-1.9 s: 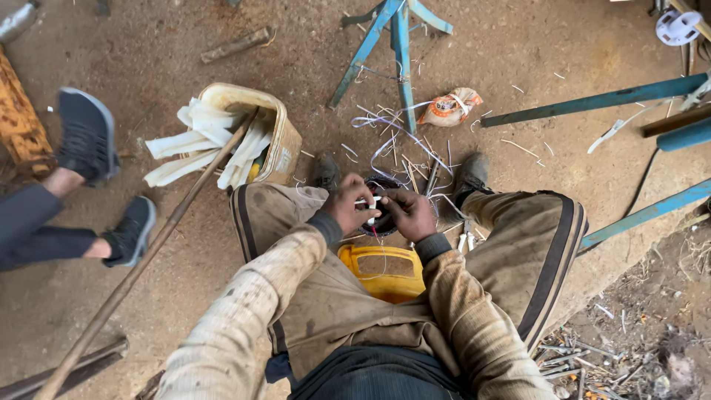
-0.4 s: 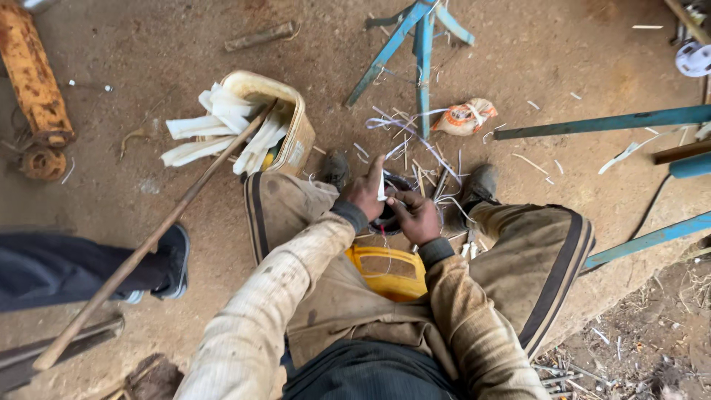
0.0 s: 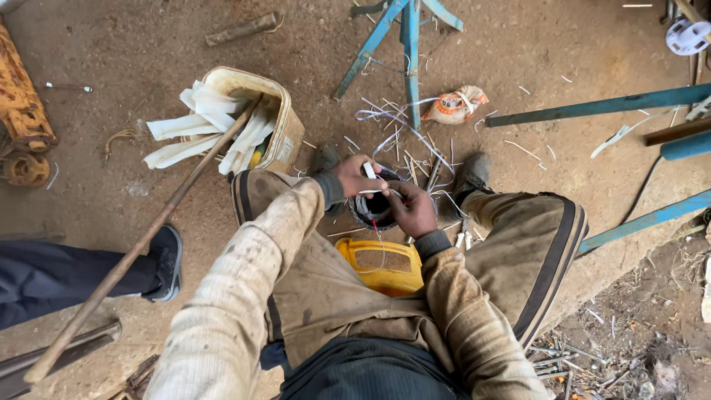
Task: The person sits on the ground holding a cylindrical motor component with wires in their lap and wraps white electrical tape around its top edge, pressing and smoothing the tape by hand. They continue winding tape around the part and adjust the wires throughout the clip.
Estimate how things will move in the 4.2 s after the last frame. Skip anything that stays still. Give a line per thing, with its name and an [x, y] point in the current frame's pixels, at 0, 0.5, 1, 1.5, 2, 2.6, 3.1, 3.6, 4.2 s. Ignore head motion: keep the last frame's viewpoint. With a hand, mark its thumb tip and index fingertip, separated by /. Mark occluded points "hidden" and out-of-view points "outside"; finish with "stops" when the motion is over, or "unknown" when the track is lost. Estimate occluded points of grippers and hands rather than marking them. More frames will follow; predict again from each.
white electrical tape roll: [369, 172] [366, 180] [367, 169] [368, 195] [356, 167] [356, 176] [355, 165] [356, 168] [346, 164]
white tape-wrapped lead wire: [389, 191] [380, 193] [383, 191] [382, 188] [371, 188] [370, 193] [379, 184] [372, 183] [371, 181]
left hand: [387, 186]/[379, 170] [378, 193]/[360, 147] [385, 181]/[371, 156] [372, 200]/[359, 156] [371, 180]/[369, 178] [357, 189]/[351, 154] [367, 179]/[367, 159] [364, 185]/[348, 154] [357, 179]/[357, 167]
right hand: [386, 193]/[385, 185] [380, 194]/[377, 186] [381, 198]/[380, 186] [376, 192]/[377, 186] [370, 191]/[368, 188] [364, 195]/[362, 192] [368, 186]/[368, 180] [369, 185]/[366, 183] [361, 185]/[361, 180]

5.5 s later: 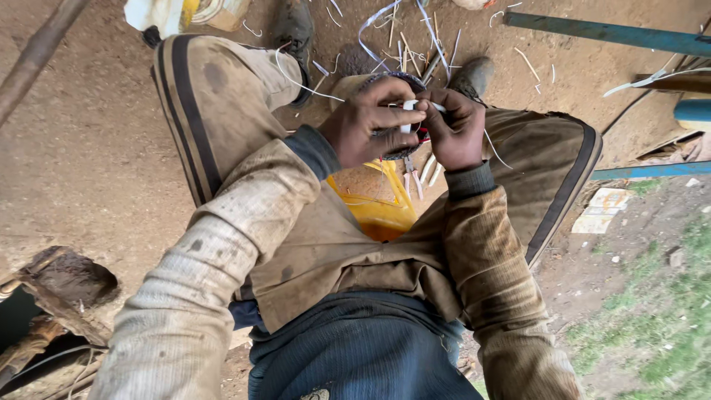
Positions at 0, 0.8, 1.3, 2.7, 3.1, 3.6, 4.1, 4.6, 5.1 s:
white electrical tape roll: [407, 116] [400, 78] [413, 77] [413, 65] [421, 90] [430, 77] [420, 72] [422, 100] [420, 80]
white tape-wrapped lead wire: [431, 106] [437, 104] [436, 109] [441, 88] [445, 84] [434, 97] [447, 88] [458, 81] [452, 90]
left hand: [413, 149]/[426, 108] [418, 108]/[418, 68] [422, 94]/[409, 54] [430, 83]/[432, 71] [442, 104]/[425, 64] [450, 91]/[412, 46] [438, 86]/[438, 73] [447, 112]/[421, 81] [434, 95]/[406, 71]
right hand: [421, 103]/[418, 97] [423, 103]/[421, 97] [426, 108]/[424, 100] [447, 93]/[442, 92] [448, 83]/[447, 83] [440, 95]/[442, 97] [453, 91]/[446, 84] [448, 80]/[446, 78] [442, 92]/[440, 89]

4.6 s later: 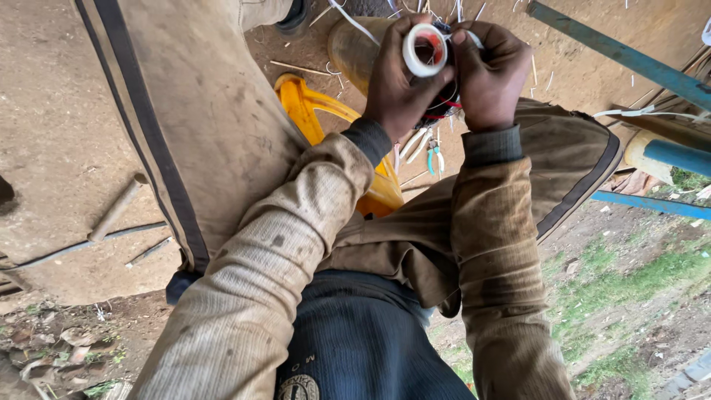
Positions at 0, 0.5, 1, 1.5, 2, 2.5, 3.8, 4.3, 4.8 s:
white electrical tape roll: [424, 50] [427, 23] [463, 56] [439, 28] [450, 56] [422, 45] [405, 85] [400, 90] [361, 65]
white tape-wrapped lead wire: [471, 38] [462, 46] [484, 40] [469, 55] [475, 41] hidden [451, 69] [439, 30] outside
left hand: [450, 74]/[430, 24] [438, 48]/[414, 6] [467, 58]/outside [465, 47]/outside [451, 68]/[446, 10] [452, 76]/[432, 54] [410, 59]/[433, 69] [397, 42]/[394, 72] [364, 7]/[358, 52]
right hand: [461, 33]/[457, 31] [451, 45]/[449, 41] [474, 39]/[469, 34] [458, 59]/[454, 52] [461, 37]/[458, 33] [458, 59]/[450, 47] [398, 69]/[414, 74] [398, 63]/[407, 69] [405, 24]/[420, 32]

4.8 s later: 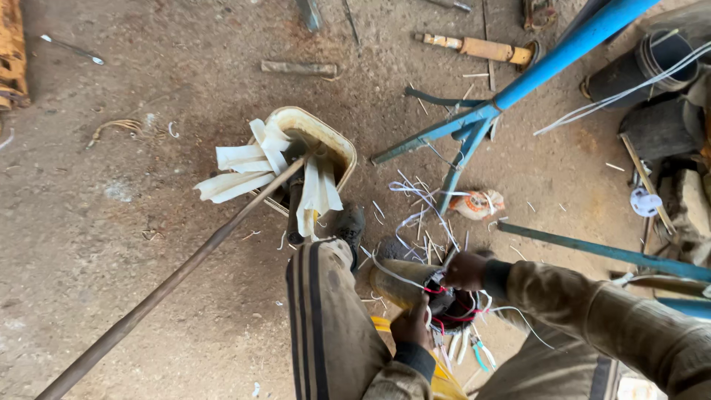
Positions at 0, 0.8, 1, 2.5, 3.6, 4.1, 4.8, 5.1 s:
white electrical tape roll: [428, 317] [408, 296] [424, 294] [442, 321] [454, 346] [438, 345] outside outside
white tape-wrapped lead wire: [447, 263] [470, 303] [465, 303] [455, 355] [466, 374] [453, 374] [460, 355] [460, 355]
left hand: [421, 286]/[423, 309] [424, 298]/[421, 296] [436, 303]/[435, 293] [456, 322]/[442, 324] [464, 358]/[457, 354] [450, 359]/[440, 350] outside outside
right hand: [440, 282]/[451, 284] [465, 275]/[460, 306] [469, 280]/[463, 300] [464, 377]/[462, 363] [453, 332]/[442, 322] [477, 339]/[471, 326] outside outside

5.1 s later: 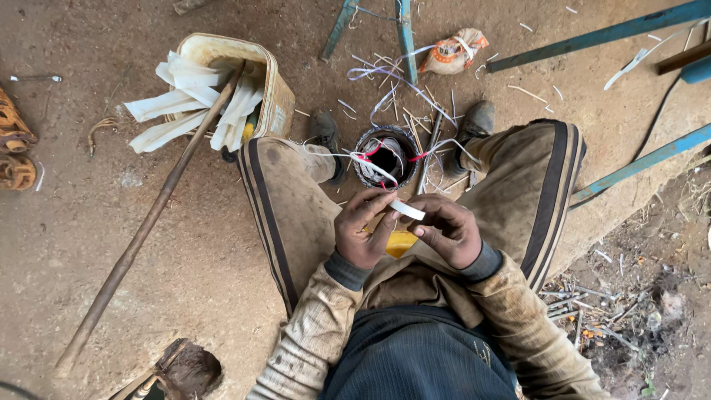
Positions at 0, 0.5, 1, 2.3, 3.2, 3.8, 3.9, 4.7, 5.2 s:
white electrical tape roll: [407, 210] [403, 228] [399, 226] [398, 219] [397, 213] [399, 218] [400, 219] [404, 223] [343, 152]
white tape-wrapped lead wire: [377, 169] [377, 169] [377, 169] [377, 169] [377, 169] [377, 169] [377, 169] [377, 169] [351, 188]
left hand: [394, 210]/[394, 189] [390, 235]/[392, 214] [384, 230]/[386, 214] [385, 223]/[385, 206] [380, 219]/[382, 202] [384, 225]/[379, 221] [388, 224]/[379, 220] [387, 220]/[387, 215] [320, 158]/[322, 154]
right hand: [417, 228]/[410, 213] [409, 248]/[402, 233] [407, 244]/[398, 229] [404, 237]/[395, 222] [402, 232]/[394, 219] [405, 237]/[396, 223] [406, 237]/[398, 224] [418, 206]/[403, 213] [372, 225]/[363, 190]

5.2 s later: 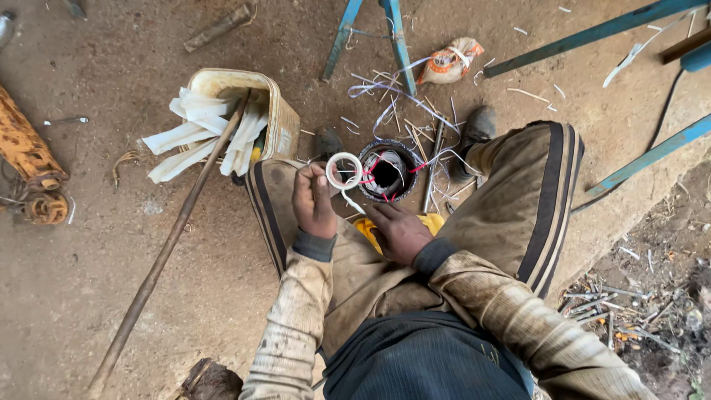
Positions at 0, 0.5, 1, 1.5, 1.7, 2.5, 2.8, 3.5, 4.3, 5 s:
white electrical tape roll: [343, 171] [372, 177] [390, 182] [385, 162] [383, 164] [382, 163] [380, 167] [380, 167] [381, 172] [382, 159]
thin white lead wire: [326, 170] [327, 168] [328, 166] [322, 165] [317, 169] [314, 167] [312, 167] [315, 165] [313, 167] [310, 160]
left hand: [322, 178]/[324, 174] [360, 174]/[358, 170] [388, 175]/[388, 172] [383, 172]/[382, 168] [374, 164]/[367, 150] [369, 178]/[373, 166] [373, 182]/[373, 172] [368, 180]/[374, 170] [377, 175]/[372, 171] [377, 172]/[378, 168]
right hand: [378, 238]/[366, 205] [395, 199]/[394, 191] [397, 179]/[399, 174] [386, 164]/[380, 174] [386, 167]/[380, 174] [385, 167]/[379, 175] [383, 169]/[381, 182] [383, 169]/[381, 182] [382, 163]/[385, 185] [383, 155]/[384, 169]

